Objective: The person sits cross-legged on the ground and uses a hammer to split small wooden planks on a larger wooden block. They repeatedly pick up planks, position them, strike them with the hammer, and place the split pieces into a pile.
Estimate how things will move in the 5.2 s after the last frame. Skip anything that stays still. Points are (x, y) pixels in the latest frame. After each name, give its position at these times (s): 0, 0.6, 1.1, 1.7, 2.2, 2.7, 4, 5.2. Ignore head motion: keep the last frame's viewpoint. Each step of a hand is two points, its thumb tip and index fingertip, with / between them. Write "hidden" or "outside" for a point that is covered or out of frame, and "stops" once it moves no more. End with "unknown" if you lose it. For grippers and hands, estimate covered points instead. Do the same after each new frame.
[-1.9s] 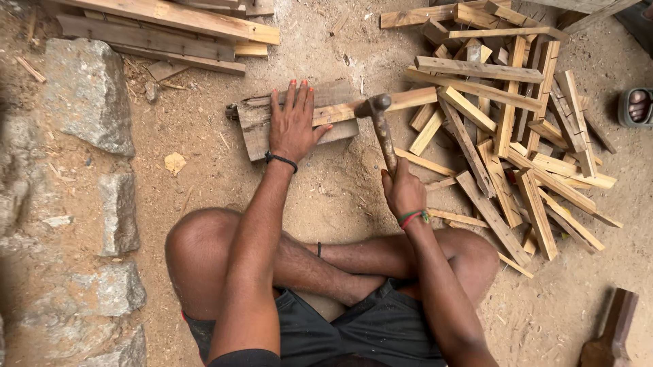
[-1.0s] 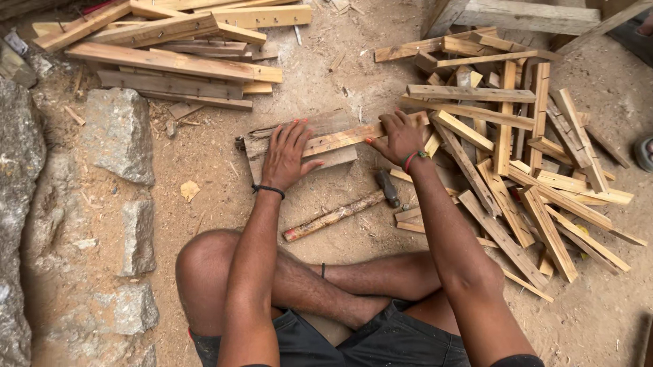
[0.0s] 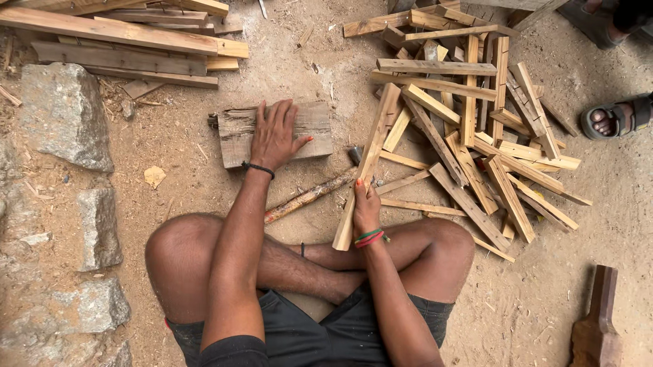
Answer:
wooden-handled ball-peen hammer: (321, 190) (321, 190) (321, 190) (333, 198) (366, 217) (367, 214) (369, 214) (430, 173)
light tan wooden plank: (366, 166) (320, 173) (300, 168) (306, 183) (313, 186) (311, 176) (321, 179) (321, 175)
left hand: (314, 138)/(294, 107) (331, 179)/(317, 158) (314, 173)/(291, 162) (321, 193)/(301, 179) (323, 190)/(306, 196) (327, 188)/(304, 179) (326, 176)/(316, 184) (324, 176)/(316, 179)
right hand: (360, 181)/(353, 189) (321, 202)/(320, 195) (340, 194)/(356, 195) (328, 194)/(348, 199) (367, 199)/(361, 203) (368, 214)/(363, 217) (364, 216)/(363, 216) (404, 216)/(428, 198)

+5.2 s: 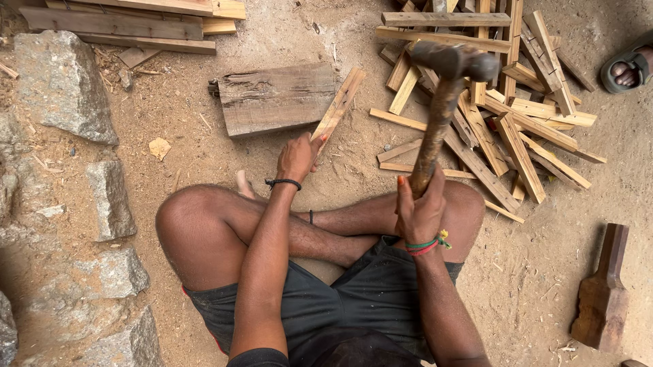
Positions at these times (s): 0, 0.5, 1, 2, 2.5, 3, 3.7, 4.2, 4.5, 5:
wooden-handled ball-peen hammer: (436, 124) (363, 137) (420, 129) (371, 141) (372, 134) (378, 159) (382, 169) (375, 161) (376, 164) (382, 167)
light tan wooden plank: (318, 138) (319, 140) (321, 140) (319, 141) (321, 139) (316, 133) (211, 35) outside outside outside
left hand: (322, 138)/(313, 142) (322, 139)/(314, 147) (324, 140)/(314, 149) (323, 142)/(313, 146) (324, 142)/(314, 147) (321, 138)/(312, 144) (208, 21)/(200, 18) (197, 10)/outside (243, 63)/(227, 36) (406, 40)/(411, 10)
right hand: (404, 175)/(430, 157) (358, 179)/(373, 158) (390, 172)/(413, 157) (369, 171)/(384, 154) (366, 171)/(383, 156) (363, 180)/(376, 175) (371, 176)/(374, 182) (362, 172)/(365, 175) (369, 177)/(369, 169) (374, 179)/(373, 169)

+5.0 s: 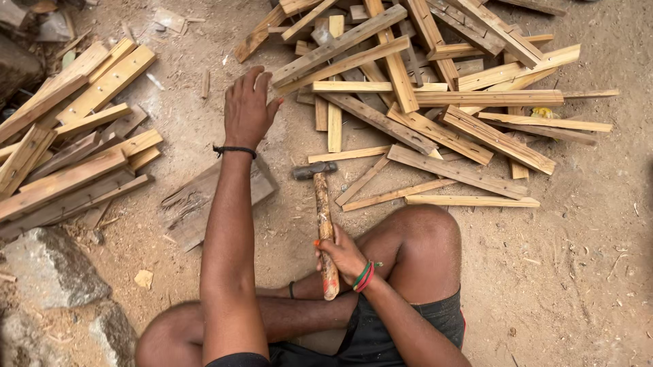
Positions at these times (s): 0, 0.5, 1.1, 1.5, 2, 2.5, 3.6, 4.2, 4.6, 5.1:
wooden-handled ball-peen hammer: (324, 224) (318, 226) (322, 223) (324, 217) (322, 219) (340, 215) (328, 159) (325, 155) (302, 180) (340, 199)
grey-brown wooden plank with nails: (339, 46) (313, 50) (210, 182) (207, 184) (224, 183) (229, 184) (226, 189) (230, 190) (226, 192) (239, 180)
left hand: (282, 101)/(268, 74) (272, 86)/(266, 83) (171, 212)/(173, 217) (197, 235)/(172, 220) (208, 231)/(178, 205) (202, 223)/(181, 193) (195, 228)/(177, 199) (198, 228)/(181, 198) (196, 225)/(179, 195) (209, 217)/(188, 189)
right hand: (318, 243)/(319, 229) (312, 245)/(314, 230) (313, 245)/(313, 235) (317, 235)/(318, 235) (314, 237)/(315, 235) (326, 238)/(333, 230) (310, 214)/(320, 200) (307, 219)/(319, 206) (304, 219)/(311, 207) (325, 239)/(332, 226)

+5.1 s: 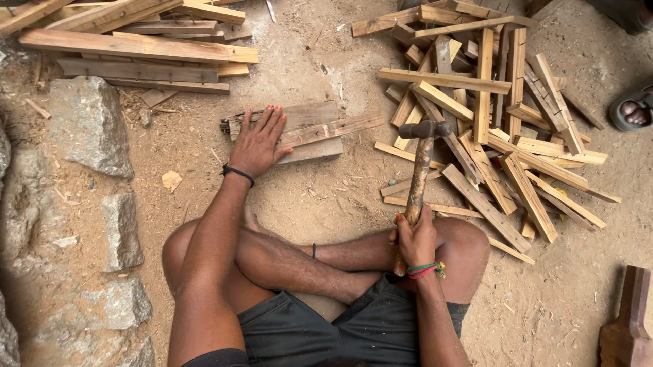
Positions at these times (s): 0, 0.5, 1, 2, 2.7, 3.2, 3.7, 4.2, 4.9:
wooden-handled ball-peen hammer: (417, 189) (439, 143) (428, 158) (432, 146) (356, 221) (340, 220) (340, 220) (340, 220) (342, 209)
grey-brown wooden plank with nails: (318, 133) (325, 128) (330, 124) (352, 112) (352, 115) (338, 118) (354, 135) (341, 165) (329, 170)
left hand: (290, 149)/(282, 115) (299, 143)/(294, 111) (303, 139)/(299, 109) (323, 129)/(316, 97) (330, 136)/(320, 98) (316, 143)/(310, 107) (309, 138)/(287, 108) (343, 183)/(334, 173) (322, 181)/(323, 180)
right hand: (401, 213)/(410, 206) (404, 189)/(427, 174) (410, 189)/(426, 182) (397, 176)/(415, 169) (354, 234)/(358, 238) (353, 133)/(353, 94) (359, 148)/(371, 147) (346, 170)/(350, 166) (342, 178)/(344, 183)

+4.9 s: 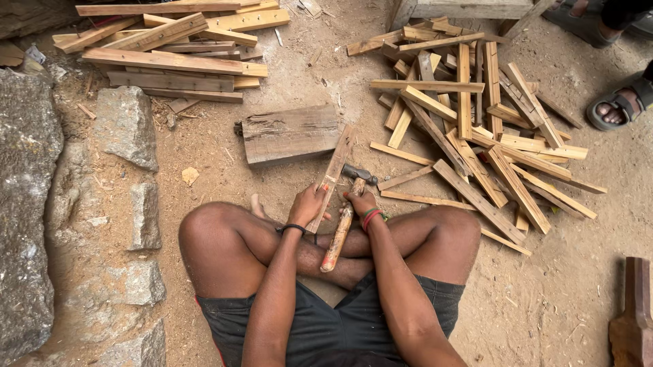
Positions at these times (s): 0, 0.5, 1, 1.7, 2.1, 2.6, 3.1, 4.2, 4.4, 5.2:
wooden-handled ball-peen hammer: (344, 218) (360, 213) (426, 160) (380, 146) (408, 160) (392, 164) (389, 160) (392, 147) (378, 143) (390, 132)
grey-brown wooden plank with nails: (330, 179) (330, 177) (329, 177) (334, 182) (334, 178) (332, 176) (332, 174) (309, 162) (315, 155) (318, 150)
left hand: (323, 188)/(324, 189) (327, 179)/(327, 195) (327, 178)/(326, 192) (332, 184)/(331, 203) (332, 182)/(329, 198) (329, 178)/(327, 194) (331, 179)/(328, 193) (307, 160)/(301, 178) (310, 154)/(303, 169) (309, 152)/(307, 167)
right hand: (343, 191)/(345, 196) (362, 208)/(356, 211) (404, 182)/(419, 176) (376, 175)/(390, 163) (393, 187)/(410, 175) (383, 189)/(398, 175) (377, 182)/(390, 172) (400, 174)/(409, 150) (393, 168)/(399, 151) (403, 162)/(410, 148)

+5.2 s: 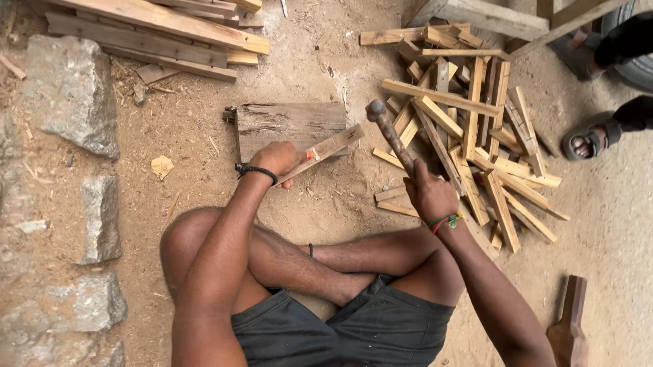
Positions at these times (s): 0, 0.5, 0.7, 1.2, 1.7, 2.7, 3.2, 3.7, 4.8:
wooden-handled ball-peen hammer: (400, 153) (407, 158) (418, 153) (382, 166) (421, 166) (440, 167) (421, 170) (407, 175) (417, 179)
grey-brown wooden plank with nails: (311, 156) (308, 157) (309, 154) (306, 161) (308, 159) (312, 170) (313, 172) (311, 171) (308, 171)
left hand: (301, 158)/(295, 174) (300, 159)/(294, 172) (299, 152)/(289, 169) (297, 156)/(287, 171) (302, 157)/(293, 174) (307, 173)/(300, 189) (307, 172)/(298, 194) stops
right hand: (404, 184)/(415, 171) (406, 181)/(419, 171) (414, 183)/(430, 167) (391, 185)/(401, 177) (403, 191)/(417, 183) (408, 196)/(418, 194) (395, 197)/(406, 194) (390, 196)/(400, 196) (397, 202)/(405, 204)

